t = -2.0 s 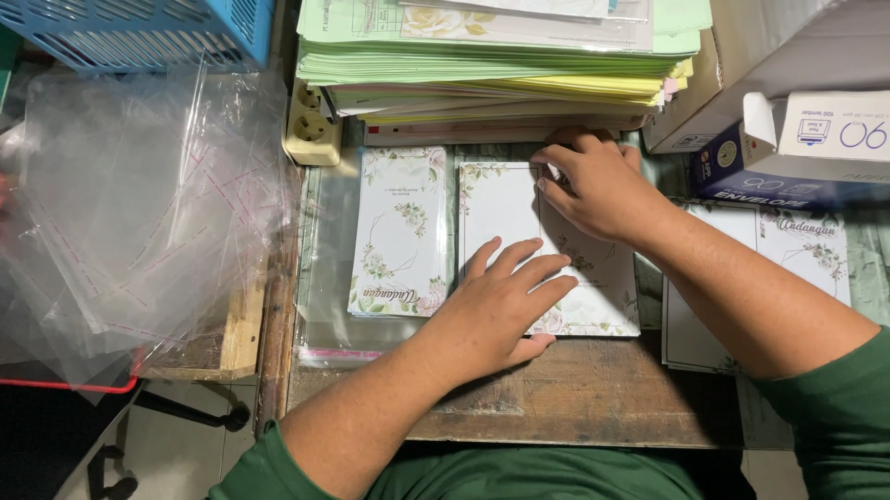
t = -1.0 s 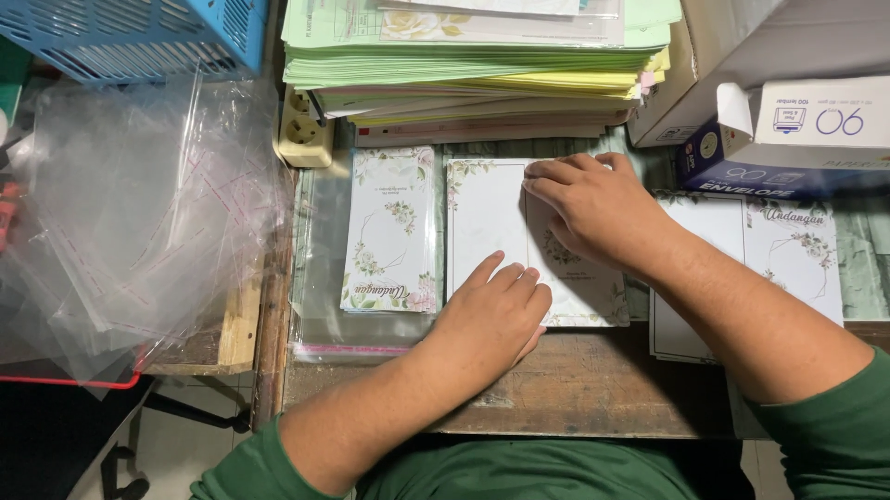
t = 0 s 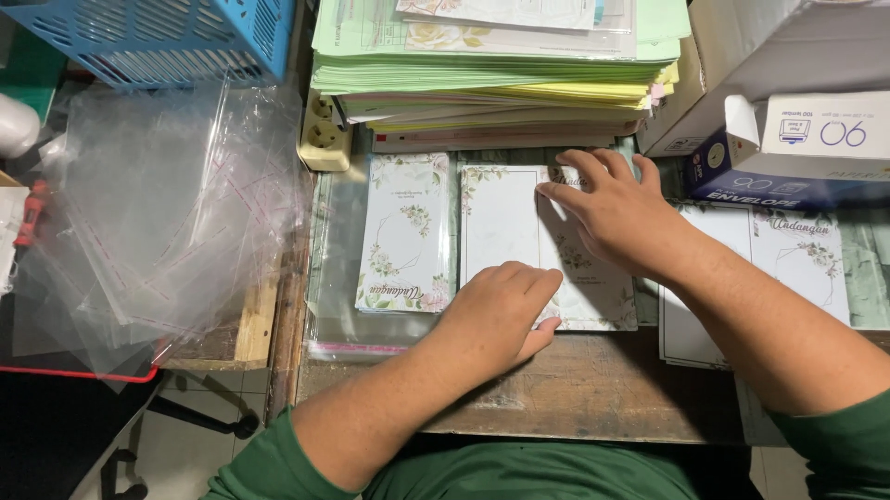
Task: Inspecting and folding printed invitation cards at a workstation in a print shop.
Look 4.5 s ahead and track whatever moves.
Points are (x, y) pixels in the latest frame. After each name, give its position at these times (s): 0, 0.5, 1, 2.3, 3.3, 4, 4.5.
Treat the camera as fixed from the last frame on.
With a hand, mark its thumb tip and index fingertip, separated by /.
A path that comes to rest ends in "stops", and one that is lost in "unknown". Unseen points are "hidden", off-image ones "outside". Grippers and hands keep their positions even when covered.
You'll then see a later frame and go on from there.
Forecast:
floral invitation card: (405, 232) (405, 232) (414, 224) (610, 201) (595, 206) (545, 138) (643, 217)
clear plastic sleeve: (405, 239) (405, 239) (415, 229) (589, 189) (585, 186) (560, 233) (595, 259)
left hand: (550, 317)/(555, 282) (560, 311)/(556, 280) (432, 244)/(429, 208) (482, 226)/(470, 199) (480, 227)/(487, 228) (421, 206)/(412, 158) (558, 350)/(547, 212)
right hand: (588, 216)/(550, 192) (583, 282)/(563, 267) (612, 289)/(579, 252) (694, 212)/(692, 185) (688, 215)/(701, 206) (686, 227)/(672, 195) (698, 225)/(683, 249)

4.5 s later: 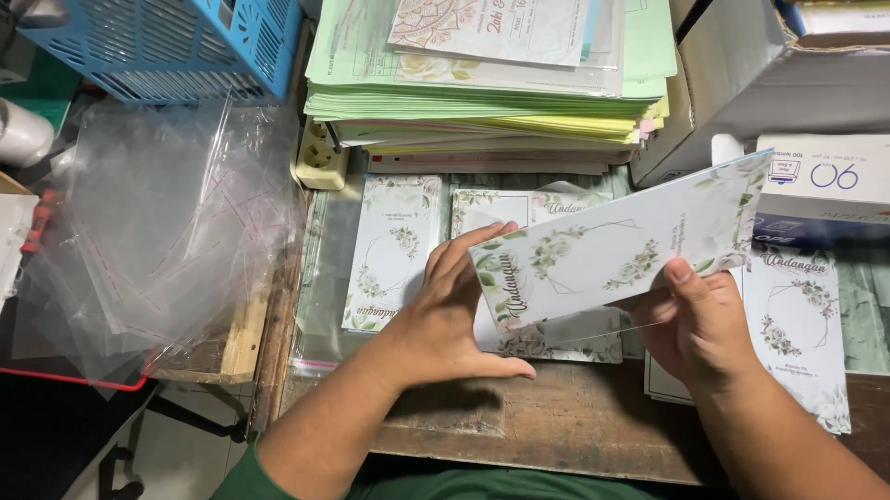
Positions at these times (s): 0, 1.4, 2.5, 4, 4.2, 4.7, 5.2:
floral invitation card: (619, 253) (629, 240) (547, 217) (574, 304) (580, 291) (584, 283) (571, 264)
clear plastic sleeve: (570, 292) (179, 208) hidden hidden hidden hidden hidden
left hand: (528, 382)/(519, 246) (209, 192)/(155, 149) (467, 243)/(466, 272) (551, 404)/(566, 258) (556, 338)/(555, 245) (487, 264)/(492, 261) (469, 242)/(459, 275)
right hand: (672, 264)/(658, 287) (682, 256)/(692, 303) (659, 285)/(679, 244) (564, 388)/(580, 251) (584, 394)/(585, 251) (643, 272)/(612, 246) (687, 270)/(658, 284)

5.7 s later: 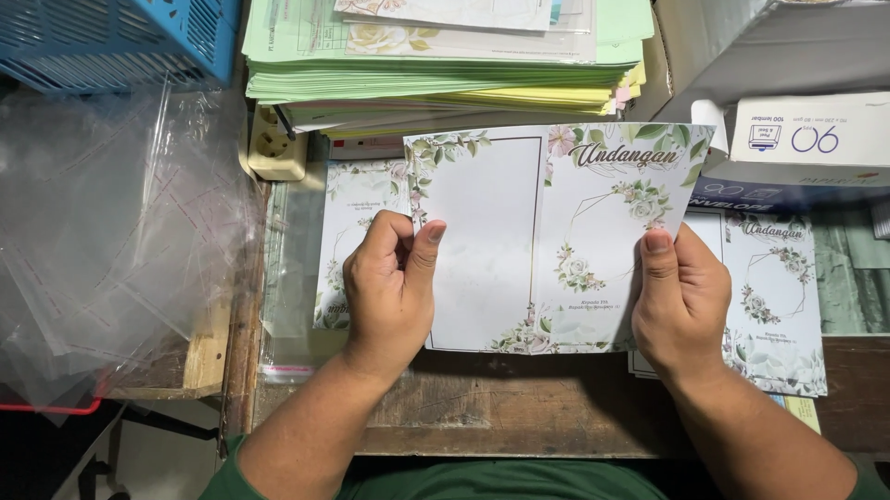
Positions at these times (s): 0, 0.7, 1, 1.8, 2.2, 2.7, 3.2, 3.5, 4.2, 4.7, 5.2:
floral invitation card: (542, 239) (541, 213) (554, 196) (559, 289) (555, 287) (538, 271) (528, 291) (532, 291) (531, 318) (525, 328) (523, 337)
left hand: (435, 229)/(413, 260) (441, 229)/(419, 267) (449, 245)/(423, 283) (462, 326)/(420, 339) (477, 332)/(502, 322) (463, 316)/(430, 345) (465, 313)/(466, 333) (465, 303)/(392, 323) (458, 301)/(386, 320) (464, 290)/(399, 308) (460, 284)/(383, 308)
right hand: (657, 235)/(653, 284) (640, 241)/(614, 226) (641, 249)/(619, 267) (638, 326)/(583, 305) (655, 334)/(583, 281) (599, 318)/(600, 338) (606, 333)/(570, 310) (606, 297)/(635, 322) (614, 291)/(610, 309) (606, 309)/(571, 303) (610, 289)/(645, 325)

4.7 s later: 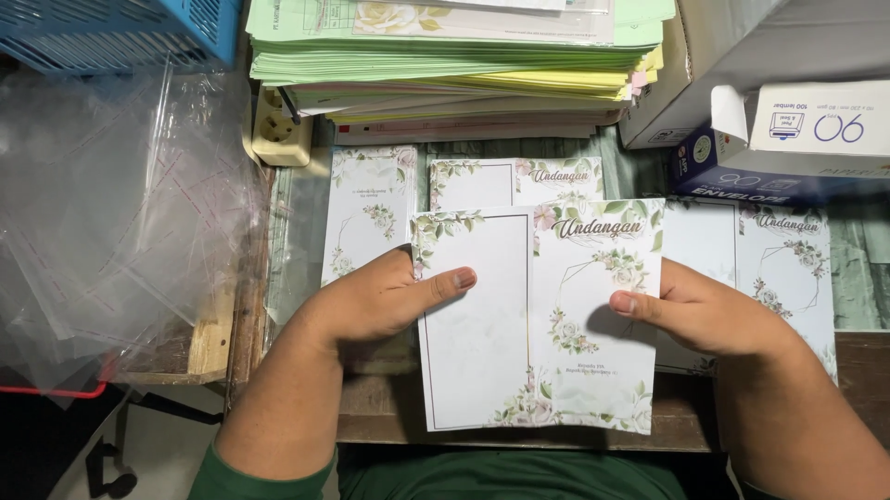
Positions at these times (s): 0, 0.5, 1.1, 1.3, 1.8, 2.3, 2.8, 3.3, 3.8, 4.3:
floral invitation card: (534, 319) (532, 328) (528, 343) (531, 348) (536, 333) (549, 298) (560, 244) (534, 276) (536, 277) (546, 309)
left hand: (472, 280)/(406, 297) (468, 274)/(390, 297) (472, 276)/(437, 310) (468, 268)/(426, 301) (476, 283)/(423, 303) (474, 305)/(401, 300) (467, 266)/(389, 296) (458, 270)/(396, 304) (459, 266)/(391, 295) (468, 283)/(415, 310)
right hand: (616, 301)/(580, 295) (621, 281)/(657, 318) (621, 276)/(656, 310) (623, 270)/(649, 317) (631, 265)/(660, 309) (668, 246)/(687, 281) (644, 258)/(605, 241) (633, 282)/(620, 317) (632, 279)/(648, 315) (638, 304)/(674, 330)

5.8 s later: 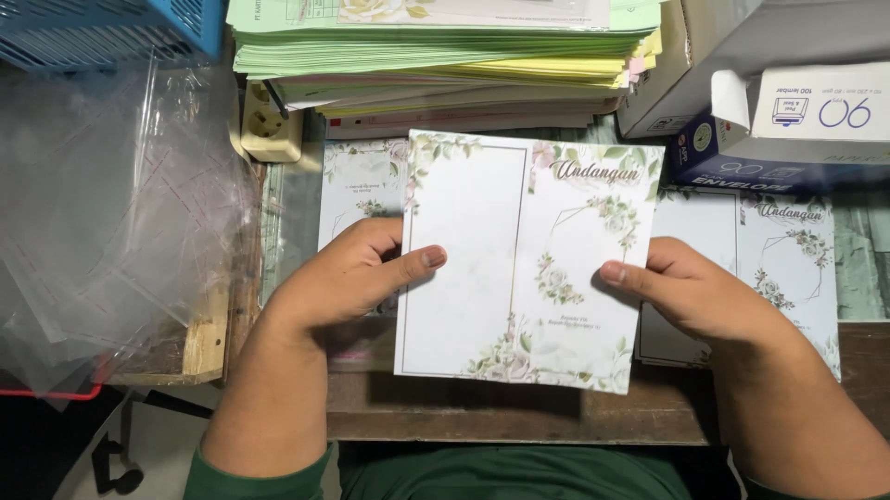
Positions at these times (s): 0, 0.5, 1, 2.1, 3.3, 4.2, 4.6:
floral invitation card: (521, 261) (518, 217) (513, 239) (511, 270) stops
left hand: (440, 253)/(421, 279) (440, 236)/(419, 175) (450, 264)/(433, 228) (512, 344)/(526, 288) (510, 338)/(512, 294) (514, 337)/(519, 290) (519, 337)/(513, 304)
right hand: (605, 270)/(641, 298) (620, 230)/(654, 160) (601, 251)/(603, 204) (582, 254)/(584, 214) (523, 187)/(511, 156) (548, 277)/(520, 245) (552, 280)/(518, 246)

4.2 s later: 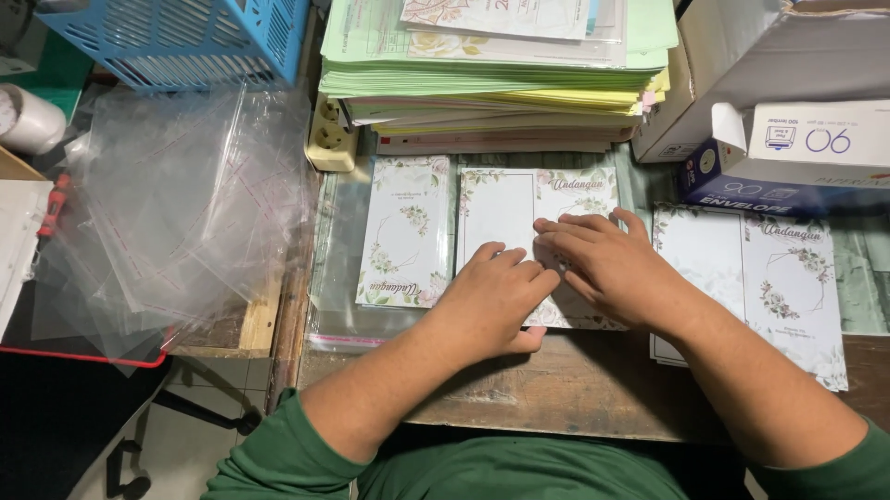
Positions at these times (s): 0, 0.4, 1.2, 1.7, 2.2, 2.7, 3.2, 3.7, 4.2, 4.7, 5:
floral invitation card: (405, 231) (405, 231) (405, 231) (405, 231) (451, 210) (607, 204) (656, 171) (645, 184) (636, 181) (522, 178) (417, 98)
clear plastic sleeve: (405, 239) (405, 239) (405, 239) (405, 239) (451, 214) (600, 194) (636, 160) (625, 168) (621, 166) (673, 123) (707, 111)
left hand: (537, 328)/(543, 286) (543, 324)/(537, 297) (543, 339)/(543, 304) (443, 237)/(417, 201) (443, 221)/(458, 203) (535, 258)/(537, 237) (436, 192)/(474, 197) (484, 228)/(498, 206) (496, 230)/(465, 251) (412, 201)/(414, 175) (358, 202)/(352, 153)
right hand: (569, 275)/(545, 247) (573, 277)/(543, 247) (570, 284)/(545, 248) (575, 288)/(547, 235) (582, 261)/(557, 233) (636, 225)/(647, 177) (686, 197)/(678, 199) (680, 204)/(676, 207) (676, 209)/(663, 201) (730, 179)/(745, 163) (774, 181)/(796, 144)

